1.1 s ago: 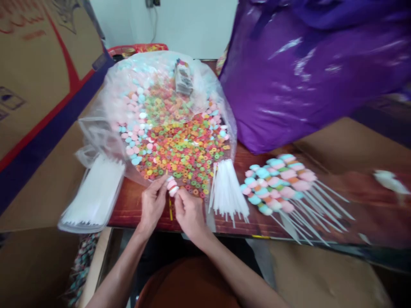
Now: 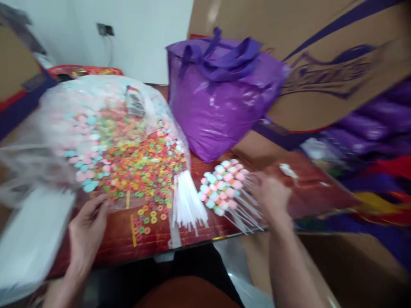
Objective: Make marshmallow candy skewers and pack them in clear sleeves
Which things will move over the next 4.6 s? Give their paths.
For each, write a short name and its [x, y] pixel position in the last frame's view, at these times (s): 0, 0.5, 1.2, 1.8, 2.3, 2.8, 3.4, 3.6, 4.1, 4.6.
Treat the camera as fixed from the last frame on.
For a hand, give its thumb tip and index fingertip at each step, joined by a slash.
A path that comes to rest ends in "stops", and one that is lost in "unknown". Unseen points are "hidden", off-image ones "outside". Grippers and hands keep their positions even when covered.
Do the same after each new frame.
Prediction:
pink marshmallow skewer: [202, 188] [242, 176] stops
white skewer stick: hidden hidden [181, 200] [151, 205] [147, 211] [145, 212] [148, 211] [149, 212] [148, 216] [144, 224]
blue flower marshmallow: hidden hidden hidden hidden hidden [119, 201] [126, 215] [125, 216] [130, 215] [125, 211]
left hand: [112, 202]/[111, 197] [88, 192]/[95, 188] [91, 186]/[97, 183] [98, 189]/[100, 183] [97, 191]/[101, 185] [122, 201]/[123, 197] [120, 212]/[119, 209] [125, 216]/[125, 211] [129, 217]/[134, 208] [129, 212]/[127, 204]

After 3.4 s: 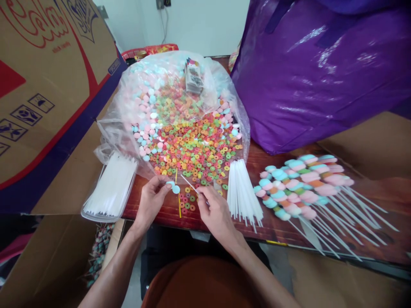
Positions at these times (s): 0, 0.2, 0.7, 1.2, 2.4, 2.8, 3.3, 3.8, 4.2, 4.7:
white skewer stick: [196, 191] [197, 191] [196, 195] [192, 201] [199, 196] [201, 196] [192, 199] [191, 198] [189, 196] [187, 200]
blue flower marshmallow: [176, 189] [175, 189] [178, 190] [175, 185] [191, 189] [194, 189] [186, 193] [184, 191] [183, 189] [184, 196]
left hand: [172, 185]/[170, 182] [176, 189]/[174, 185] [177, 191]/[182, 185] [179, 187]/[176, 179] [178, 195]/[185, 195] [185, 201]/[191, 201] [178, 186]/[177, 182] [178, 187]/[183, 181] [179, 185]/[176, 179] [181, 191]/[177, 183]
right hand: [202, 196]/[195, 193] [203, 195]/[196, 194] [201, 197]/[195, 197] [199, 205]/[190, 204] [203, 200]/[195, 195] [205, 199]/[197, 195] [199, 203]/[190, 200] [197, 202]/[188, 199] [195, 201]/[188, 201] [191, 202]/[186, 210]

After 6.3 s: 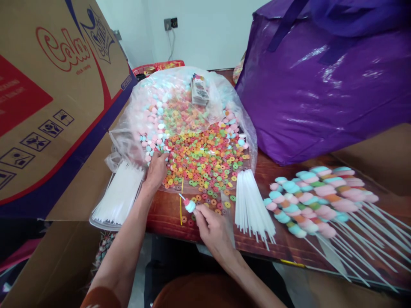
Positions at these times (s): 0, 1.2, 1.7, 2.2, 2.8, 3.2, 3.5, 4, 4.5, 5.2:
white skewer stick: [195, 211] [195, 211] [195, 207] [196, 208] [194, 207] [205, 212] [208, 213] [202, 216] [199, 215] [195, 218]
blue flower marshmallow: [191, 206] [191, 207] [190, 202] [192, 203] [190, 202] [201, 207] [203, 207] [198, 211] [194, 210] [191, 214]
blue and pink marshmallow: hidden [170, 176] [177, 188] [181, 191] [188, 195] [193, 199] [195, 198] [190, 202] [186, 202] [183, 207]
red candy ring: [187, 202] [187, 203] [186, 198] [188, 198] [193, 201] [197, 203] [199, 203] [194, 206] [190, 206] [187, 211]
left hand: [165, 163]/[171, 157] [169, 179]/[173, 174] [182, 192]/[179, 183] [183, 195]/[183, 190] [186, 197]/[191, 192] [185, 220]/[191, 205] [187, 220]/[192, 219] [181, 204]/[181, 202] [177, 201]/[177, 195] [181, 204]/[182, 201]
right hand: [199, 210]/[194, 219] [197, 211]/[194, 218] [197, 207]/[194, 215] [199, 208]/[197, 219] [196, 206]/[194, 215] [207, 210]/[207, 220] [209, 210]/[209, 220] [205, 215]/[203, 225] [203, 214]/[199, 224] [200, 217]/[197, 225]

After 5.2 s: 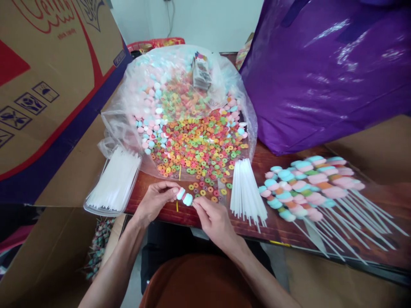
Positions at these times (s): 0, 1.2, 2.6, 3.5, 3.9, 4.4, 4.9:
white skewer stick: [193, 204] [193, 196] stops
blue flower marshmallow: [188, 199] [188, 190] [187, 191] [188, 188] [186, 189] [186, 189] [191, 190]
blue and pink marshmallow: [180, 193] [181, 185] [180, 184] [182, 181] [181, 182] [182, 182] [185, 185]
blue and white marshmallow: hidden hidden [152, 150] [170, 169] [173, 172] [176, 174] [182, 178]
red candy ring: [184, 197] [184, 188] stops
orange-red candy ring: [177, 190] [178, 181] [177, 180] [178, 177] [178, 178] [179, 178] [183, 181]
left hand: [179, 190]/[180, 188] [163, 146]/[164, 145] [148, 152]/[154, 148] [172, 172]/[171, 162] [173, 176]/[173, 167] [174, 179]/[179, 170] [180, 181]/[181, 175]
right hand: [198, 202]/[194, 210] [194, 194]/[191, 202] [194, 194]/[191, 202] [195, 193]/[190, 198] [194, 194]/[190, 200] [194, 195]/[191, 202] [195, 196]/[192, 205]

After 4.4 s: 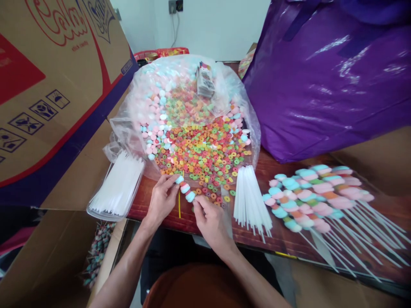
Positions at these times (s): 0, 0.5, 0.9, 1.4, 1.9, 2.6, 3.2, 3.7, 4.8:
white skewer stick: [194, 201] [194, 202] [196, 199] [203, 202] [385, 201] [376, 201] stops
white skewer stick: hidden hidden hidden hidden hidden hidden [243, 188] [235, 193] [231, 191]
blue flower marshmallow: [190, 196] [191, 197] [194, 195] [199, 197] [380, 185] [368, 192] stops
blue and pink marshmallow: [185, 188] [188, 191] [192, 190] [194, 191] [374, 172] hidden hidden hidden hidden
blue and white marshmallow: [179, 180] [185, 183] [191, 184] [189, 185] [366, 161] hidden hidden hidden hidden
red candy ring: [187, 192] [189, 194] [193, 194] [196, 194] hidden hidden hidden hidden hidden
orange-red candy ring: [182, 184] [186, 187] [188, 187] [191, 188] hidden hidden hidden hidden hidden
left hand: [177, 185]/[182, 176] [183, 186]/[184, 180] [187, 188]/[188, 182] [192, 188]/[187, 179] [185, 185]/[181, 179] [149, 150]/[152, 151] [151, 150]/[154, 152] [151, 149]/[152, 147] [162, 153]/[166, 149]
right hand: [198, 202]/[194, 209] [198, 203]/[195, 212] [199, 201]/[194, 208] [209, 207]/[204, 212] [400, 203]/[380, 200] [254, 194]/[255, 195] [252, 194]/[245, 194] [240, 197]/[234, 196] [234, 195]/[228, 193]

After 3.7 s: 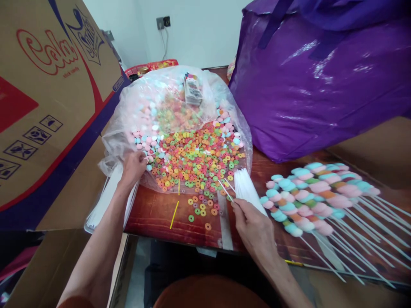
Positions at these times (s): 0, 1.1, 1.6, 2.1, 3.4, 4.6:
white skewer stick: [231, 198] [226, 197] [171, 172] [177, 172] [185, 202] [214, 203]
pink flower marshmallow: hidden hidden hidden [164, 172] [169, 185] [207, 196]
left hand: [145, 160]/[147, 158] [156, 163]/[161, 159] [156, 157]/[159, 155] [168, 173]/[170, 168] [172, 186]/[170, 180] [189, 217]/[196, 214]
right hand: [235, 203]/[231, 202] [228, 202]/[223, 200] [170, 175]/[164, 172] [164, 171]/[163, 173] [191, 208]/[178, 195] [214, 203]/[208, 207]

